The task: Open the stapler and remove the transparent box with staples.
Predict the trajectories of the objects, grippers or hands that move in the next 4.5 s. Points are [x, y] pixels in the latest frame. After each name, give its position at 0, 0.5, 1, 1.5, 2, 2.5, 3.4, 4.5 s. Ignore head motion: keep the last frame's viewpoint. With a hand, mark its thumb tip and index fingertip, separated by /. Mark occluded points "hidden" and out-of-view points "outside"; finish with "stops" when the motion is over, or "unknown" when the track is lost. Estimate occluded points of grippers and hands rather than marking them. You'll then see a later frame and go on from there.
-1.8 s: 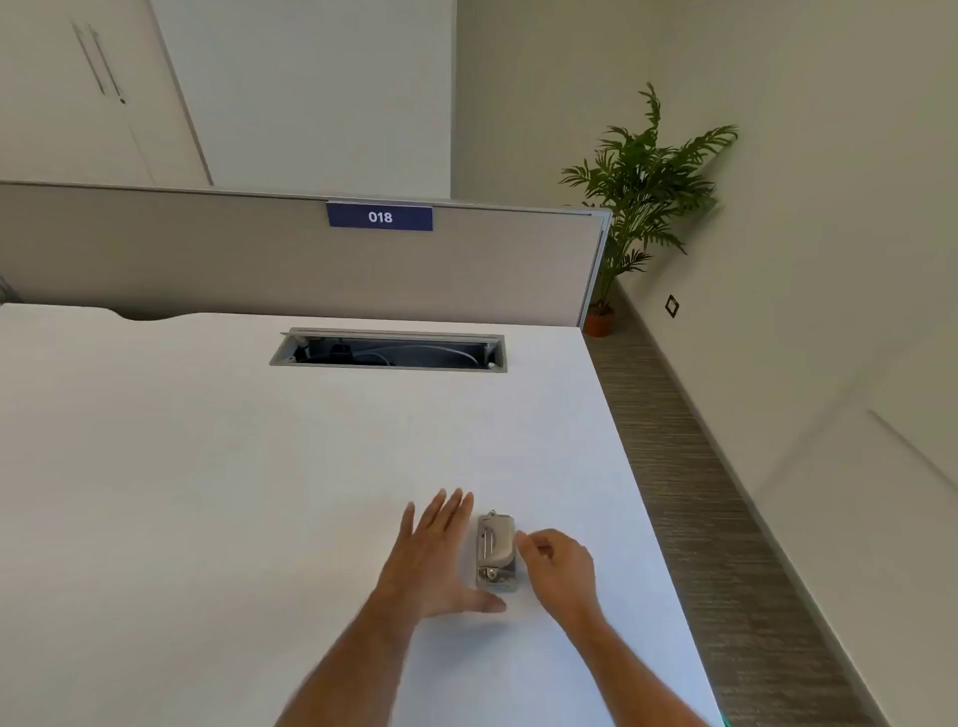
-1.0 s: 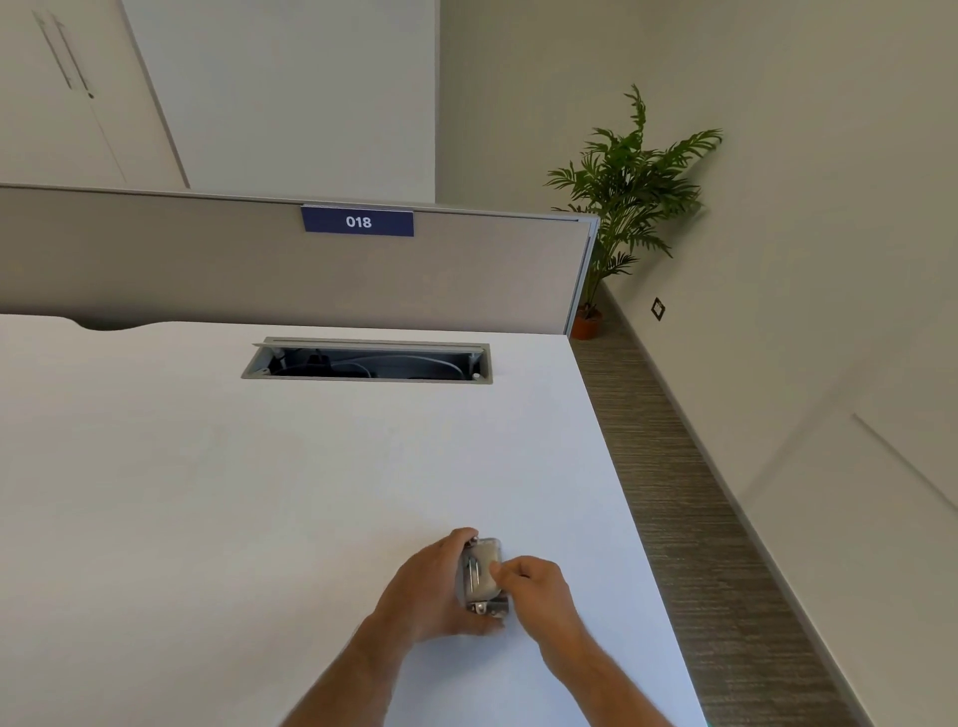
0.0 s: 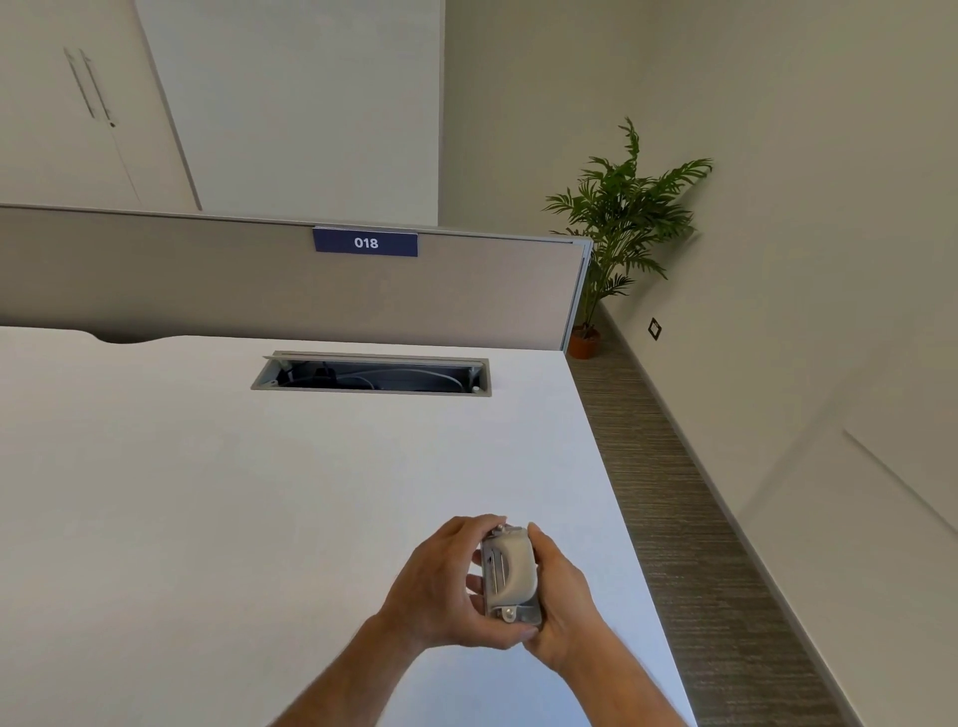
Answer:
grey stapler-like hole punch: [510, 574] [504, 560] [491, 539] [500, 554] [506, 558] [506, 556] [533, 516] [522, 526]
left hand: [531, 632]/[509, 522] [527, 612]/[500, 514] [518, 582]/[482, 493] [530, 602]/[495, 504] [465, 500]/[480, 515] [474, 512]/[500, 522] [508, 555]/[531, 555] [550, 575]/[527, 469]
right hand: [531, 527]/[490, 540] [529, 522]/[485, 534] [523, 545]/[479, 536] [495, 541]/[495, 548] [502, 547]/[518, 548] [505, 546]/[519, 548] [542, 499]/[524, 495] [535, 500]/[510, 507]

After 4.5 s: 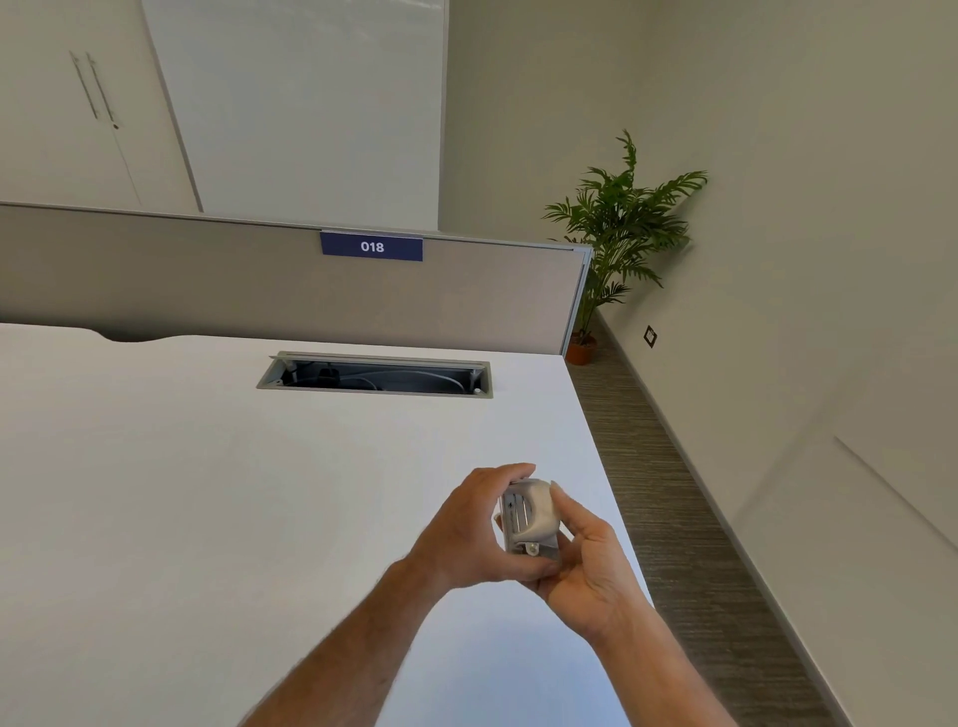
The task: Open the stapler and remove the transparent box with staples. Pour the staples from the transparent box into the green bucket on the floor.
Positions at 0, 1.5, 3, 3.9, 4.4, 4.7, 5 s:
grey stapler-like hole punch: [528, 516] [484, 564] hidden [501, 596] stops
transparent plastic box: hidden [581, 563] [662, 610] outside outside outside outside
left hand: [554, 563]/[532, 463] [506, 613]/[485, 516] [591, 589]/[559, 503] outside/[842, 617] outside/[821, 655] outside/[742, 699] outside/[688, 711]
right hand: [540, 492]/[516, 500] [592, 539]/[551, 531] [687, 591]/[638, 567] outside outside outside outside

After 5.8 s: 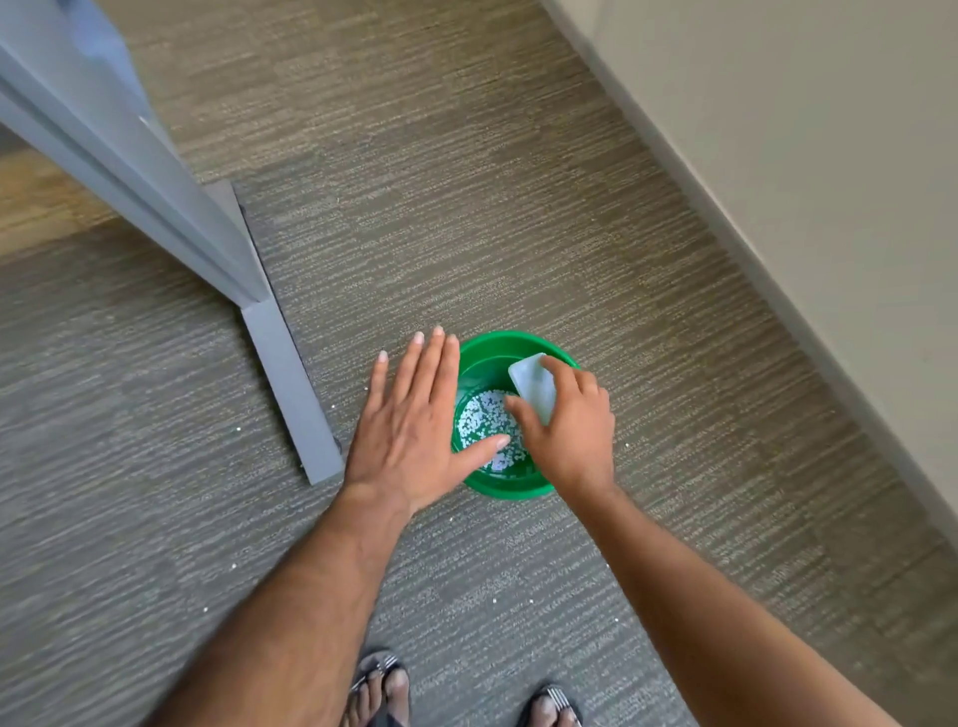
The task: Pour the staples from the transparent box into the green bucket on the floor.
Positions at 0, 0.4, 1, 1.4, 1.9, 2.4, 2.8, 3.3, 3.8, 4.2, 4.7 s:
transparent plastic box: [536, 385] [543, 387] [805, 245] hidden hidden hidden hidden [670, 333] [553, 384] [558, 376] [673, 315]
left hand: [506, 435]/[448, 335] [510, 431]/[448, 332] [904, 282]/[642, 40] unknown
right hand: [509, 394]/[545, 359] [515, 395]/[554, 354] [907, 182]/[755, 186] unknown

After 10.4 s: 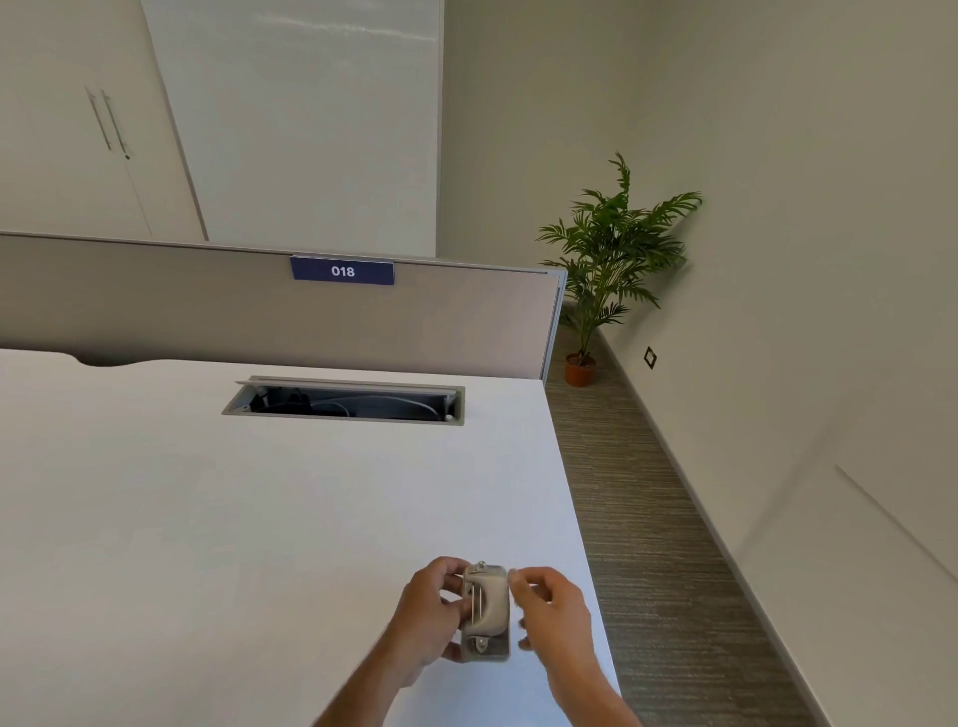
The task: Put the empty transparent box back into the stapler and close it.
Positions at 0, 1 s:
grey stapler-like hole punch: [485, 612] [470, 632]
left hand: [471, 601]/[478, 576] [438, 606]/[400, 576]
right hand: [510, 580]/[506, 587] [481, 628]/[481, 640]

